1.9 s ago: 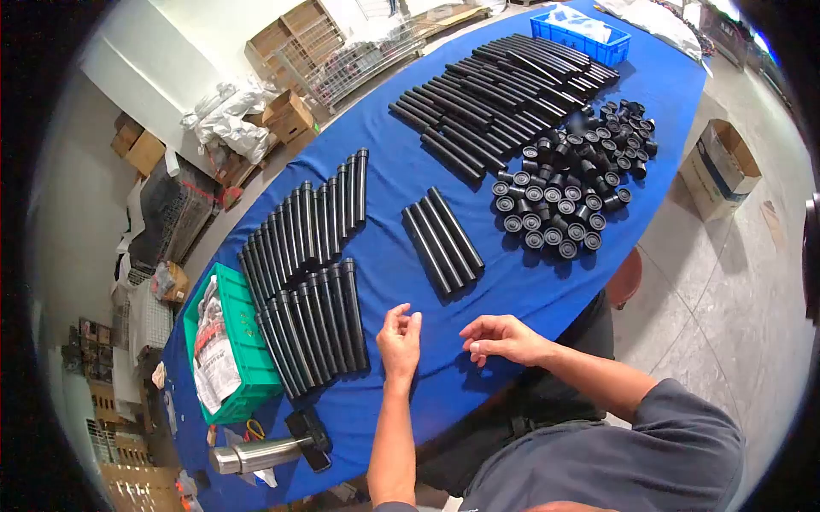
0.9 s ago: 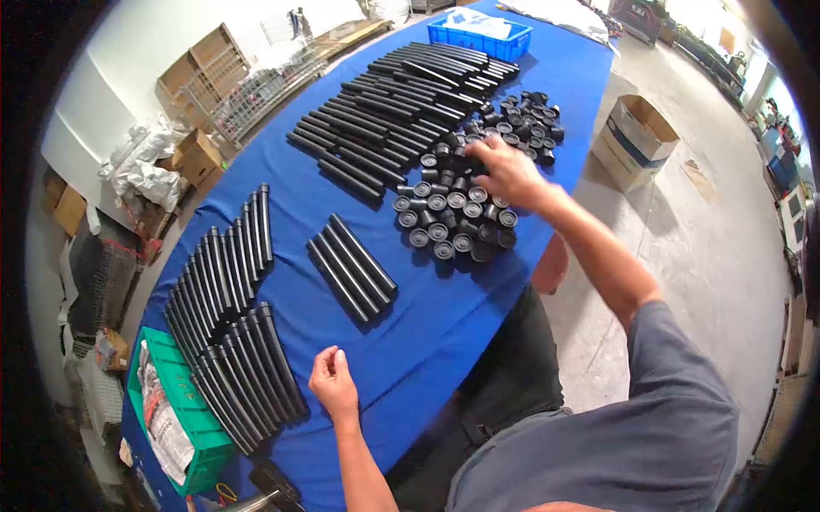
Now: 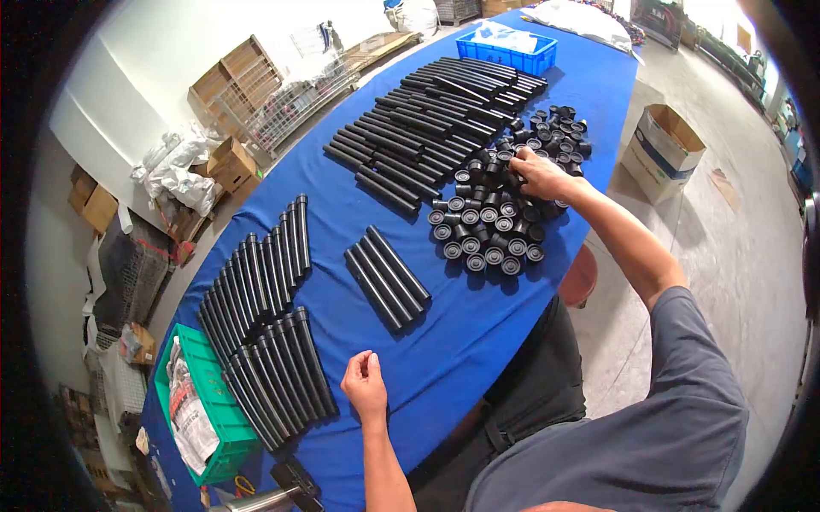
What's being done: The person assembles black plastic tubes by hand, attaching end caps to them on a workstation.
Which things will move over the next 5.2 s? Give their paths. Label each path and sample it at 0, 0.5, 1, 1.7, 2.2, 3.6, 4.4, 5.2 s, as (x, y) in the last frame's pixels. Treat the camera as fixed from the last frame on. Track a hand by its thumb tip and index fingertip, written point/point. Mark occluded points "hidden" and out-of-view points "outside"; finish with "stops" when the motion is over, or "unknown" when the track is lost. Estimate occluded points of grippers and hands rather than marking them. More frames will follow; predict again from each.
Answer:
black plastic end cap: hidden hidden hidden (410, 395) (435, 377) (427, 380) stops
black plastic end cap: hidden hidden hidden hidden hidden hidden (498, 198) (459, 366)
black plastic end cap: hidden hidden hidden hidden hidden hidden (485, 191) (437, 359)
right hand: (525, 190)/(514, 168) (509, 191)/(515, 169) (518, 181)/(521, 163) (426, 419)/(411, 402) (442, 385)/(419, 372) (502, 174)/(491, 165) (508, 205)/(490, 184) (470, 369)/(448, 365)

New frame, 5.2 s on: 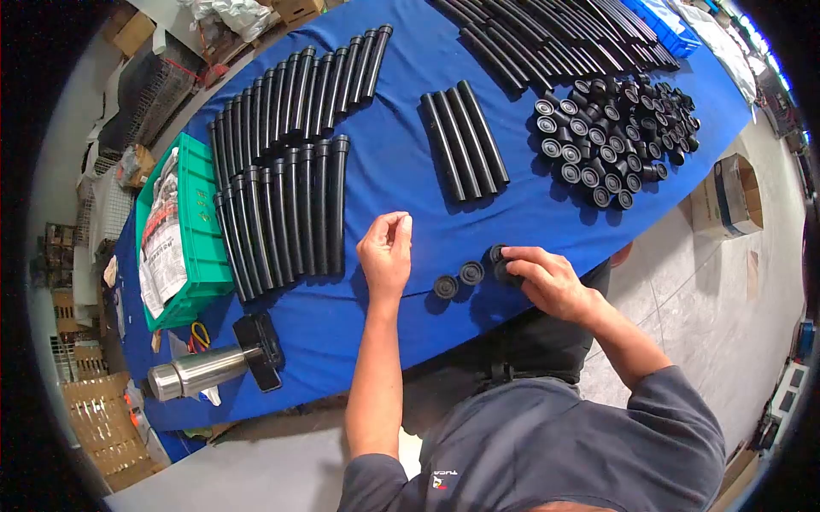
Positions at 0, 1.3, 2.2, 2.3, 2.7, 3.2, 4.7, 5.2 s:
black plastic end cap: (507, 273) (499, 257) stops
black plastic end cap: (497, 255) (519, 248) stops
black plastic end cap: hidden hidden (617, 204) (563, 242) (530, 237) stops
right hand: (522, 283)/(508, 268) (616, 207)/(612, 190) (622, 223)/(619, 186) (574, 257)/(560, 217) (548, 253)/(530, 214) (602, 174)/(597, 162) (596, 156)/(593, 150) (565, 165)/(579, 149)

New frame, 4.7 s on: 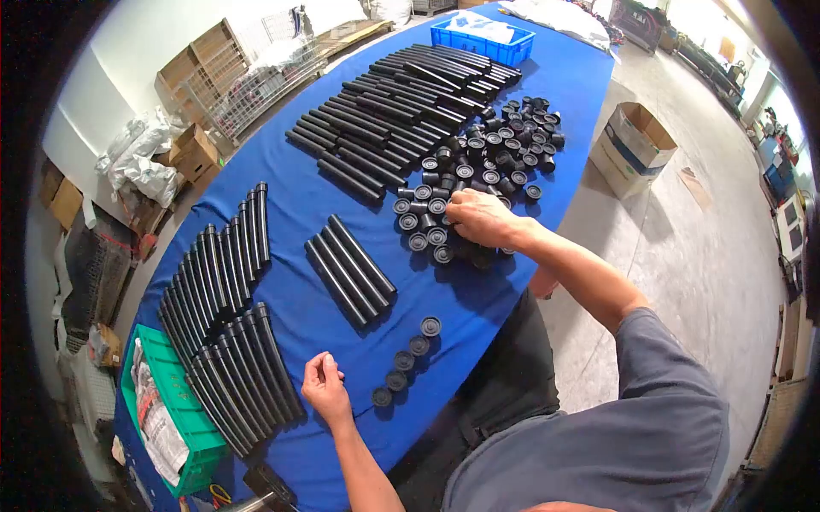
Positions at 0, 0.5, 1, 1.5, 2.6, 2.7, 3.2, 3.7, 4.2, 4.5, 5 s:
right hand: (459, 225)/(456, 220) (433, 251)/(441, 228) (430, 245)/(446, 230) (433, 255)/(448, 237) (432, 207)/(433, 207) (426, 196)/(422, 194) (430, 207)/(422, 203) (428, 213)/(425, 205) (430, 208)/(433, 204) (435, 203)/(432, 201) (403, 190)/(391, 186)

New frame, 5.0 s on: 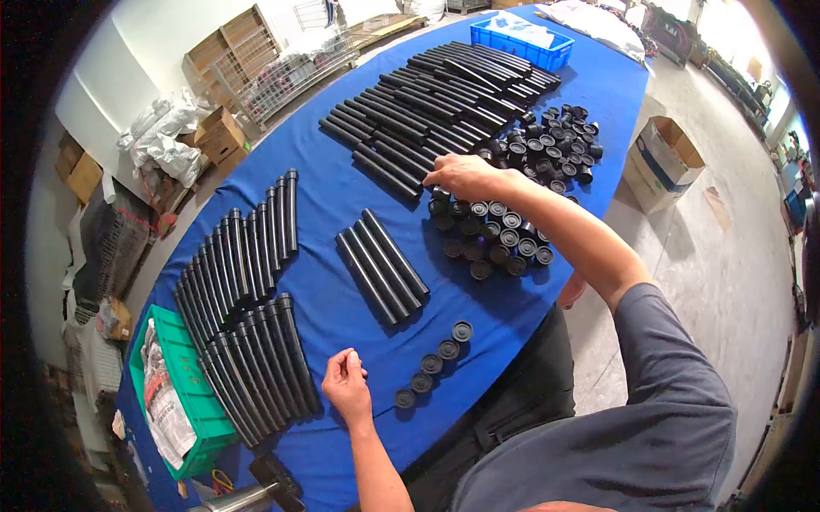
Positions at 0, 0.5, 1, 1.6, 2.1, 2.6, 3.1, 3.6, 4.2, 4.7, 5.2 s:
black plastic end cap: (438, 192) (443, 173) (568, 217) hidden hidden hidden hidden hidden hidden hidden hidden
black plastic end cap: hidden hidden hidden hidden hidden hidden hidden hidden (491, 147) (579, 239) (574, 235)
right hand: (442, 189)/(430, 185) (450, 173)/(441, 167) (573, 227)/(573, 221) (537, 236)/(544, 228) (530, 229)/(537, 226) (534, 220)/(540, 223) (533, 218)/(540, 219) (490, 168)/(474, 145) (500, 156)/(487, 135) (581, 253)/(583, 231) (570, 249)/(573, 228)

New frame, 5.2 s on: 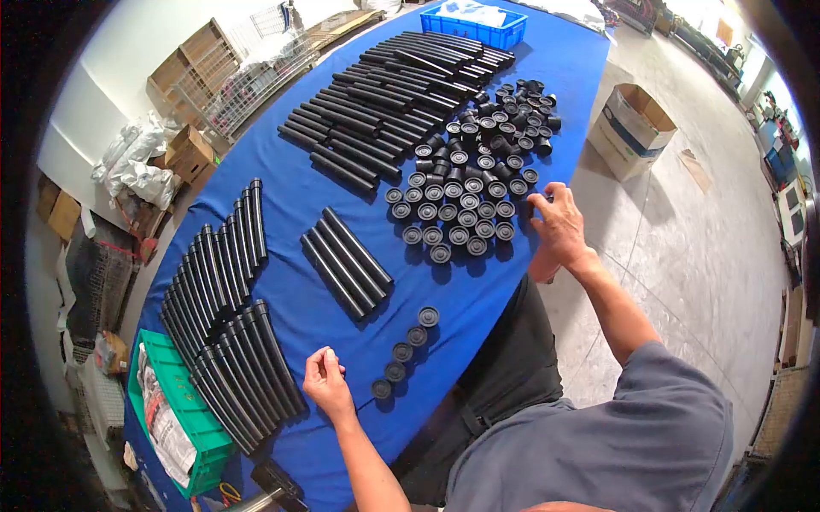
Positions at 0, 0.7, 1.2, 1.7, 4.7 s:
black plastic end cap: (548, 198) (544, 222) (552, 227) (542, 219) hidden
right hand: (533, 222)/(532, 201) (542, 231)/(541, 209) (544, 233)/(550, 207) (535, 222)/(544, 211) (519, 166)/(523, 151)

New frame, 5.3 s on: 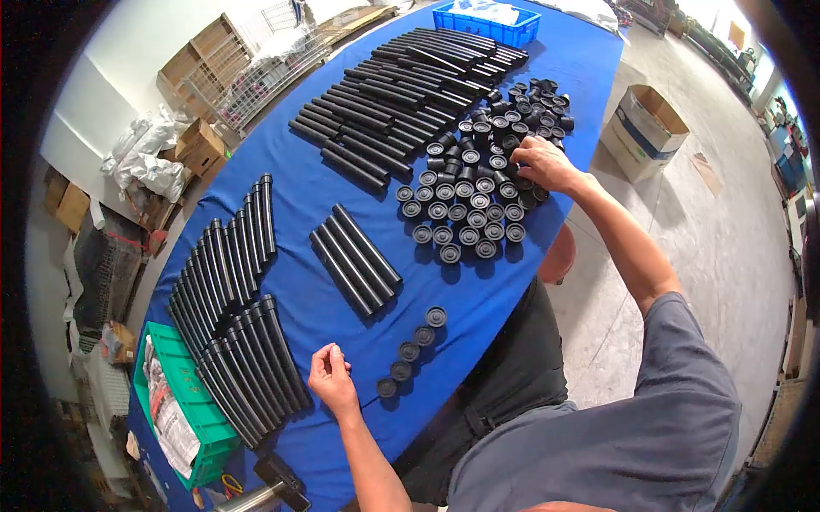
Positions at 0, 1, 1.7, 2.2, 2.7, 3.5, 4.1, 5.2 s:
right hand: (520, 173)/(515, 163) (488, 170)/(481, 165) (490, 173)/(487, 170) (510, 176)/(509, 174) (510, 167)/(515, 165) (472, 169)/(476, 168) (453, 167)/(460, 158) (454, 181)/(444, 174)

